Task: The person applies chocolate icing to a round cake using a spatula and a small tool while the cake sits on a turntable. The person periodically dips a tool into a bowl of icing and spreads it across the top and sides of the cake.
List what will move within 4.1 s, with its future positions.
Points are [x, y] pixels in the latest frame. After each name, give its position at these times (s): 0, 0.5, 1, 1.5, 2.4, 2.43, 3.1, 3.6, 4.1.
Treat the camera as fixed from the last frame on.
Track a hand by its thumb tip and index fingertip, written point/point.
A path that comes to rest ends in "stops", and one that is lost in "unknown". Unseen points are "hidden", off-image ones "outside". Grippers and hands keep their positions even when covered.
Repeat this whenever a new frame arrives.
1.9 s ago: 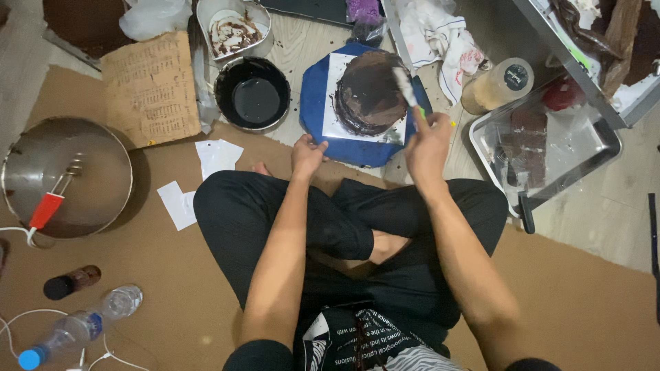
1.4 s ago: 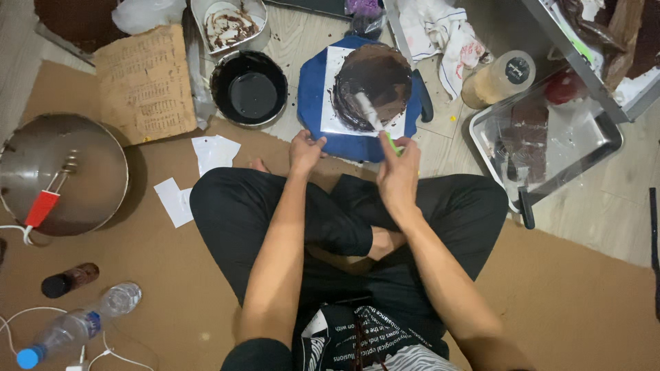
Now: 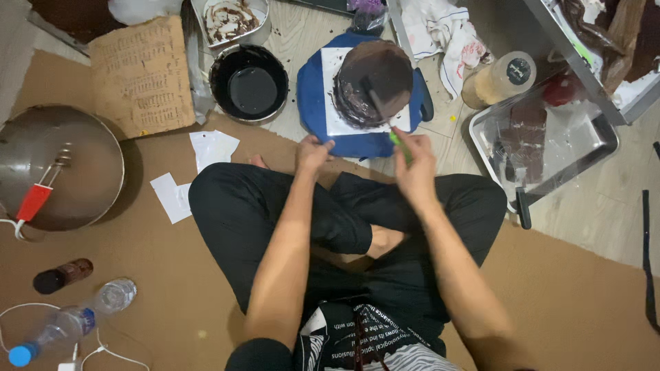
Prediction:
green-handled icing spatula: [389, 124] [391, 113] [366, 113] [395, 101] [422, 106] [423, 105] [425, 98] [348, 118] [376, 107]
left hand: [332, 141]/[320, 139] [333, 138]/[327, 145] [352, 153]/[341, 160] [327, 134]/[314, 138] [332, 140]/[325, 143] [332, 140]/[326, 144] [332, 140]/[325, 145] [353, 153]/[344, 159] [339, 144]/[330, 146]
right hand: [397, 150]/[393, 129] [403, 147]/[395, 123] [376, 146]/[369, 119] [401, 142]/[399, 111] [425, 144]/[425, 116] [422, 145]/[422, 117] [428, 134]/[427, 108] [362, 148]/[353, 122] [382, 134]/[382, 111]

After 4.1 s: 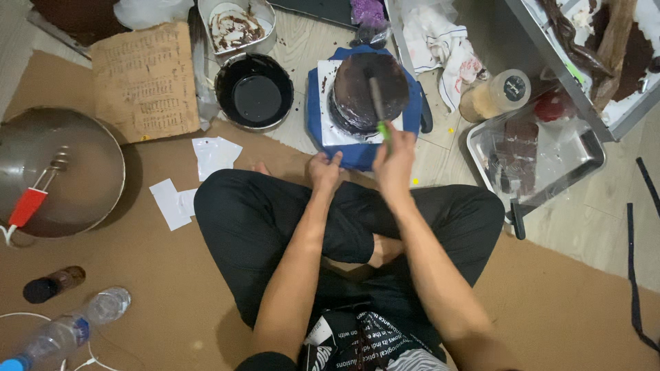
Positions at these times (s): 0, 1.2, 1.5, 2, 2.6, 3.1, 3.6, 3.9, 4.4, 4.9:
green-handled icing spatula: [381, 118] [367, 128] [389, 127] [369, 127] [375, 106] [373, 104] [368, 128] [414, 120] [401, 116] [346, 139]
left hand: [340, 153]/[331, 155] [341, 152]/[332, 156] [344, 154]/[334, 157] [343, 155]/[333, 158] [358, 163]/[347, 167] [358, 162]/[349, 167] [360, 162]/[348, 167] [361, 162]/[348, 167] [360, 161]/[348, 166] [356, 160]/[345, 164]
right hand: [386, 145]/[386, 122] [378, 158]/[370, 137] [400, 164]/[393, 138] [380, 162]/[374, 137] [383, 137]/[375, 113] [382, 135]/[374, 112] [380, 163]/[372, 139] [421, 154]/[418, 129] [407, 154]/[403, 128] [364, 164]/[354, 144]

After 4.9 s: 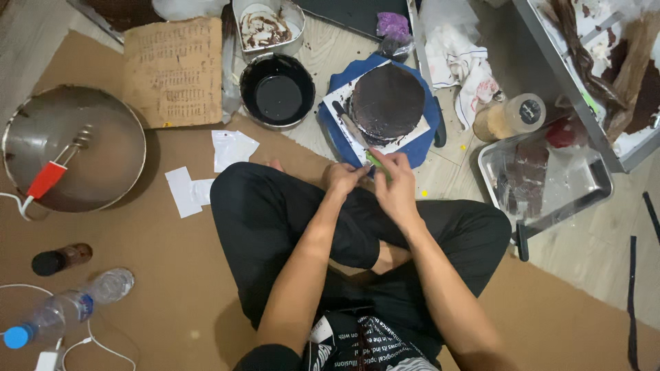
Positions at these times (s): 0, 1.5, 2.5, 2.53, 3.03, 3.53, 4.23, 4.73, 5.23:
green-handled icing spatula: [363, 145] [437, 126] [466, 171] [465, 175] [475, 204] [453, 189] [456, 179] [469, 192] [469, 190]
blue turntable with chocolate cake: [379, 111] [383, 117] [387, 120] [387, 120] [387, 120] [387, 120] [387, 120] [387, 120] [393, 117]
left hand: [369, 167]/[357, 171] [343, 149]/[335, 151] [317, 150]/[307, 150] [321, 154]/[312, 152] unknown
right hand: [378, 171]/[370, 151] [441, 158]/[440, 135] [458, 189]/[462, 182] [459, 193]/[461, 185] [467, 230]/[464, 212] [450, 212]/[448, 199] [450, 198]/[450, 189] stops

